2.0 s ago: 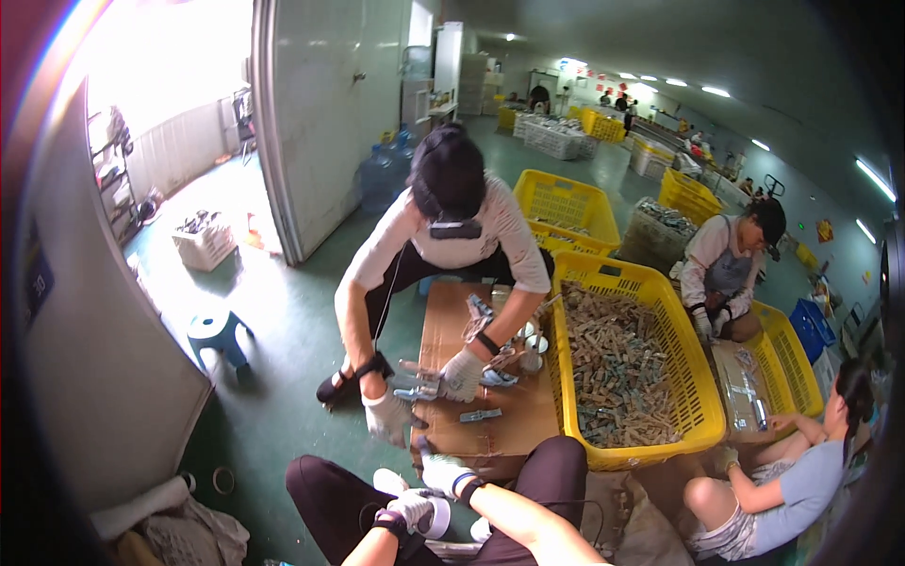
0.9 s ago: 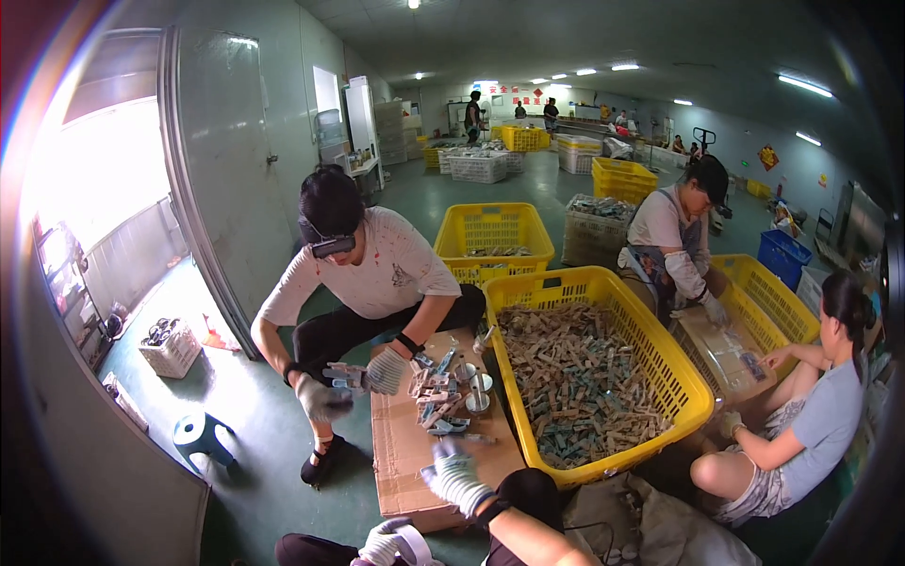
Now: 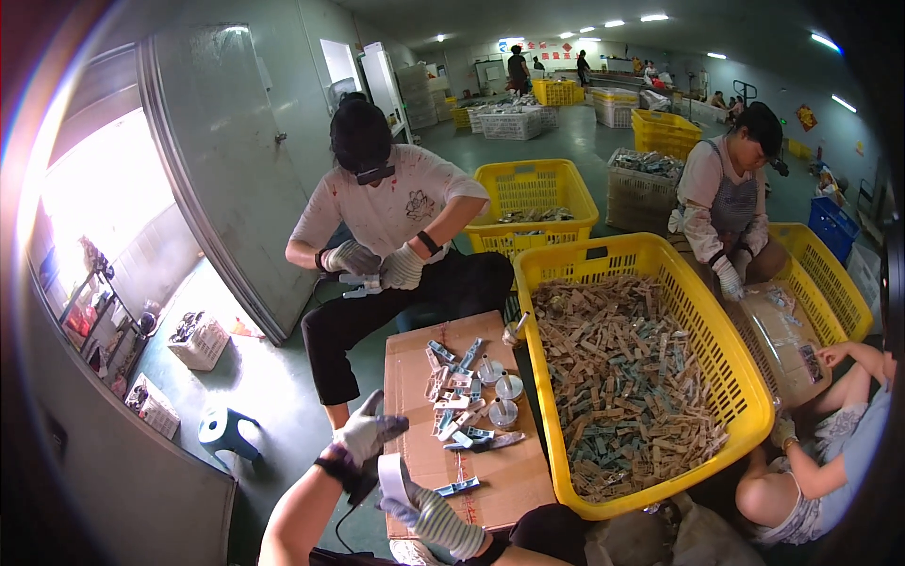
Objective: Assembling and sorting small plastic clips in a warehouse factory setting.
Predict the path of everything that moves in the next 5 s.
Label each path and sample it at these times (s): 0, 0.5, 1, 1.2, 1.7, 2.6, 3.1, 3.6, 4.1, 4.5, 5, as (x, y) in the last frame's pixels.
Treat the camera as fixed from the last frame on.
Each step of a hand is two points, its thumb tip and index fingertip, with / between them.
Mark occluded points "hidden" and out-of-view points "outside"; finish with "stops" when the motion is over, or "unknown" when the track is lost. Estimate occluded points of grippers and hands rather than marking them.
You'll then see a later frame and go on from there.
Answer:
roll of tape: (394, 483) (398, 489) (399, 487) (403, 485) (401, 478) outside outside outside outside outside outside
left hand: (393, 420)/(380, 397) (390, 371)/(392, 369) (397, 371)/(372, 375) (404, 375)/(385, 387) (394, 364)/(376, 368) (396, 540)/(388, 524) (404, 540)/(400, 526) (412, 560)/(415, 543) (404, 557)/(420, 550) (411, 551)/(424, 533) outside/(418, 565)
right hand: (392, 508)/(384, 492) (391, 519)/(386, 499) (387, 520)/(384, 491) (390, 516)/(390, 486) (393, 508)/(391, 486) outside outside outside outside outside outside

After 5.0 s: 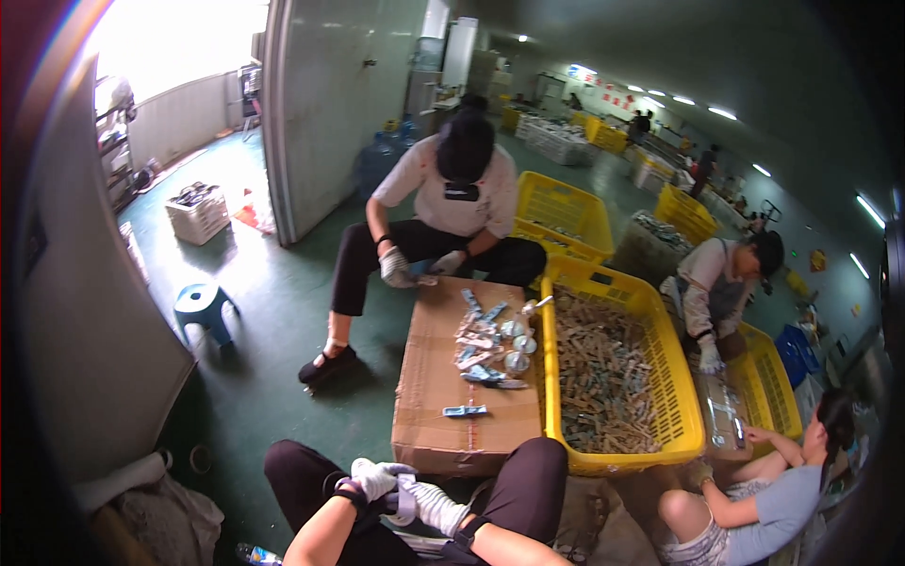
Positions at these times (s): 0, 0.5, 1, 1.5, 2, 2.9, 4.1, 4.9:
right hand: (401, 480)/(390, 485) (442, 485)/(434, 490) (420, 492)/(415, 495) stops

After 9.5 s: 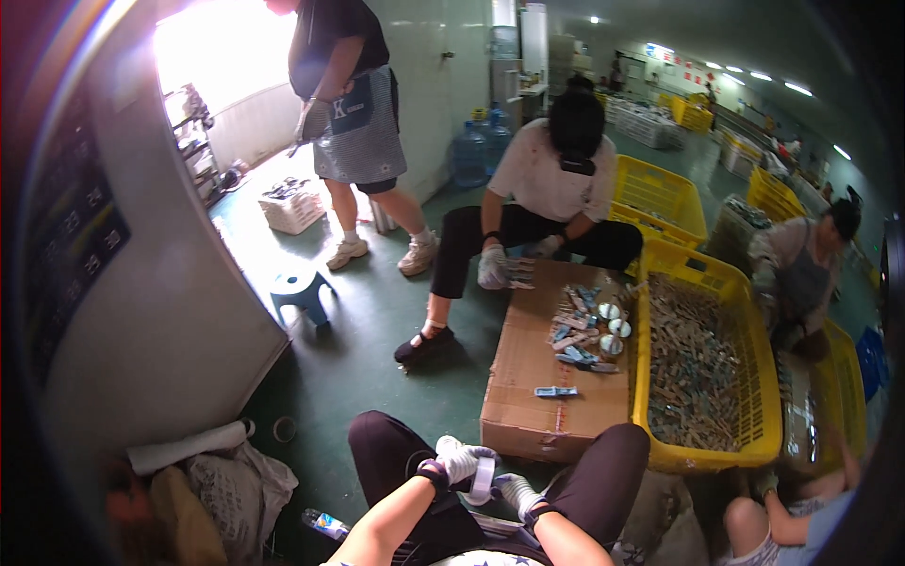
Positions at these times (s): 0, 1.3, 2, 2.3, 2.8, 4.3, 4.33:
roll of tape: (482, 480) (463, 482) stops
left hand: (468, 448)/(485, 457) (460, 447)/(476, 458) (475, 466)/(479, 464) (480, 464)/(478, 465) (479, 465)/(477, 466) stops

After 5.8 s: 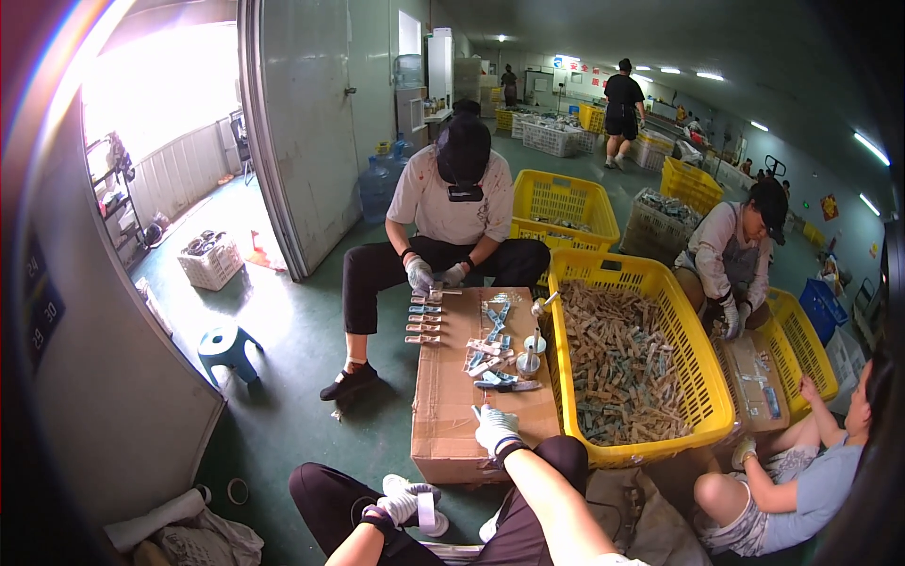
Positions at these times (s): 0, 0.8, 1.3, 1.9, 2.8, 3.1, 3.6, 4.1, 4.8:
blue plastic clip: hidden (509, 394) (495, 406) stops
blue-handled utility knife: (509, 386) (509, 386) (516, 383) (514, 383) (477, 426) (474, 429) stops
right hand: (487, 424)/(485, 413) (508, 399)/(506, 400) (526, 390)/(527, 386) (522, 397)/(526, 399) (480, 423)/(478, 419) (482, 429)/(478, 430) (471, 429)/(471, 430) (471, 432)/(472, 430) (478, 430)/(478, 430)

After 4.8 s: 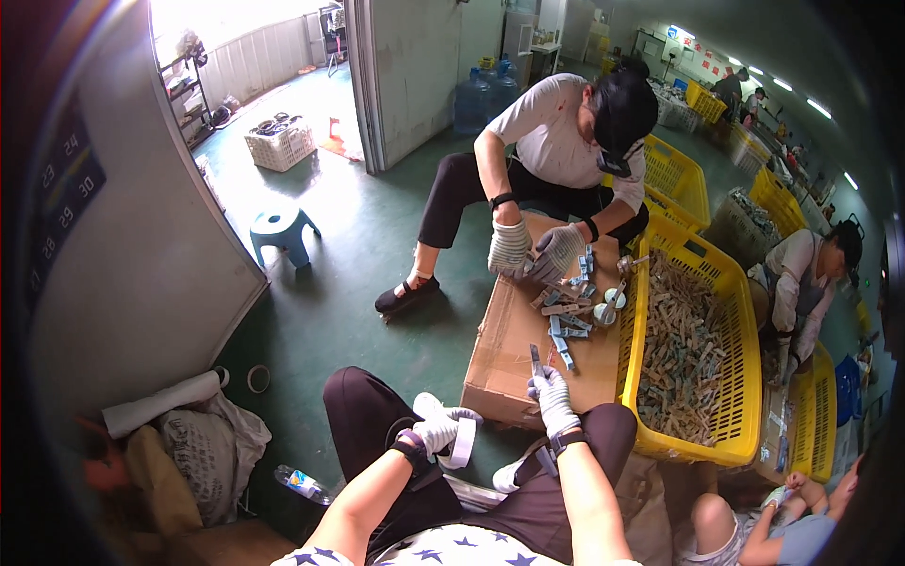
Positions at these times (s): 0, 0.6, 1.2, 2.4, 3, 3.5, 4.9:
blue-handled utility knife: (537, 369) (535, 369) (533, 370) (522, 396) (500, 404) (499, 400) hidden
right hand: (538, 372)/(538, 372) (535, 373)/(536, 372) (534, 375)/(534, 373) (523, 406)/(523, 406) (506, 407)/(507, 403) (505, 407)/(506, 402) (484, 408)/(488, 409)

